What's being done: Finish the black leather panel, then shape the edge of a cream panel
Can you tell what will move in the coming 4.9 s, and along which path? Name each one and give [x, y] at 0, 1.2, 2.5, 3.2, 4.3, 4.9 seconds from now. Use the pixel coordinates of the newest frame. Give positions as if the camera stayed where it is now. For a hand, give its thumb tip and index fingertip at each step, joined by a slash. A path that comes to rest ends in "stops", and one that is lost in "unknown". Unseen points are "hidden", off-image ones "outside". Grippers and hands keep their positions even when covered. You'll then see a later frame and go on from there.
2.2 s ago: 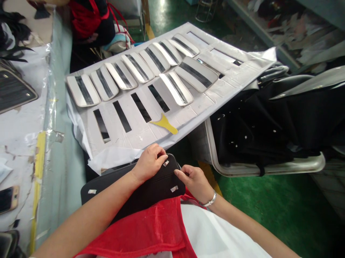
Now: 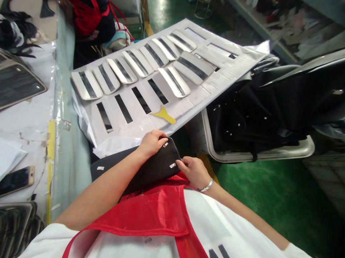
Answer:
left hand: [167, 139]/[168, 138] [175, 170]/[178, 154] [157, 147]/[160, 140] [170, 178]/[173, 166] [172, 173]/[175, 166] [151, 155]/[148, 141]
right hand: [177, 161]/[183, 170] [178, 166]/[184, 172] [163, 141]/[162, 137] [174, 174]/[177, 173] [179, 171]/[180, 172] [169, 151]/[173, 153]

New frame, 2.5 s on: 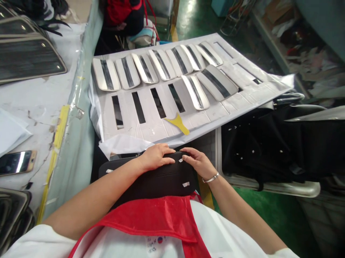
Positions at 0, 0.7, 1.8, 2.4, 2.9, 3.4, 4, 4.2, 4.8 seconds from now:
left hand: [174, 161]/[177, 154] [184, 199]/[189, 186] [187, 194]/[191, 187] [168, 170]/[165, 152] [167, 174]/[165, 153] [167, 175]/[167, 154] [165, 173]/[171, 152] [166, 168]/[170, 153] [167, 170]/[170, 152]
right hand: [183, 156]/[180, 151] [187, 195]/[189, 193] [194, 194]/[193, 193] [187, 169]/[190, 172] [184, 168]/[191, 175] [180, 168]/[187, 175] [183, 175]/[191, 180] [189, 166]/[195, 174] [191, 175]/[192, 178]

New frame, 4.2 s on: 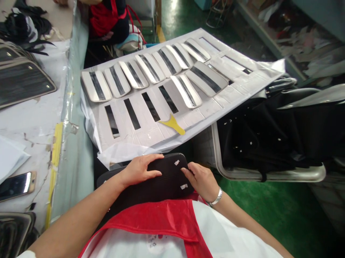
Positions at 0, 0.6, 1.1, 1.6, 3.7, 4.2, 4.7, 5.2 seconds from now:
black leather handbag with studded base panel: [147, 183] [145, 187] [142, 186] [147, 183] [148, 187] [136, 191] [125, 195] [121, 196]
left hand: [161, 173]/[164, 157] [161, 175]/[164, 156] [156, 168]/[152, 171] [158, 162]/[154, 166] [167, 154]/[164, 161] [96, 196]/[102, 171] [90, 192]/[100, 175] [84, 208]/[91, 202]
right hand: [184, 169]/[191, 175] [185, 177]/[186, 180] [180, 186]/[183, 189] [185, 165]/[190, 172] [183, 166]/[184, 162] [118, 187]/[123, 164] [97, 187]/[104, 173] [96, 182]/[105, 175]

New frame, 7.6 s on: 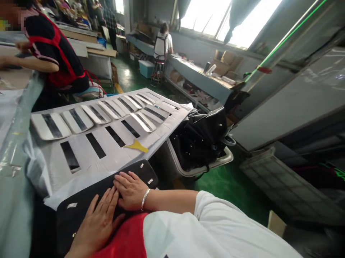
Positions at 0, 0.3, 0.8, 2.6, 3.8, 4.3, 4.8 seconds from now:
black leather handbag with studded base panel: [108, 201] [114, 196] [114, 192] [106, 191] hidden outside outside
left hand: [122, 213]/[120, 192] [116, 218]/[124, 202] [121, 217]/[127, 198] [136, 149]/[131, 155] unknown
right hand: [114, 198]/[113, 181] [147, 194]/[141, 183] [152, 189]/[144, 184] unknown

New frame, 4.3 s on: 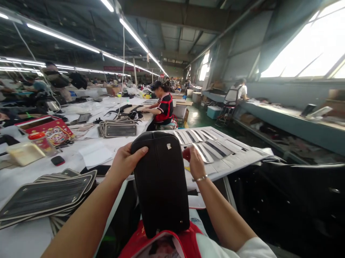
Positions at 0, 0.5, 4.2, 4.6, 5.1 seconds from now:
black leather handbag with studded base panel: [161, 183] [163, 182] hidden [203, 157] [214, 177]
left hand: [148, 150]/[147, 148] [152, 141]/[149, 143] unknown
right hand: [191, 147]/[183, 156] [173, 171]/[182, 177] [203, 200]/[202, 201] [241, 197]/[217, 193] [257, 201]/[231, 197]

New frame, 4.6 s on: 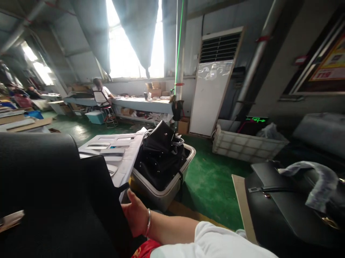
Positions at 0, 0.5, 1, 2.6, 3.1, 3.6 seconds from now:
black leather handbag with studded base panel: [57, 204] [97, 203] [150, 187] [129, 173] [104, 203] [119, 209]
right hand: [129, 191]/[110, 215] [140, 179]/[125, 198] unknown

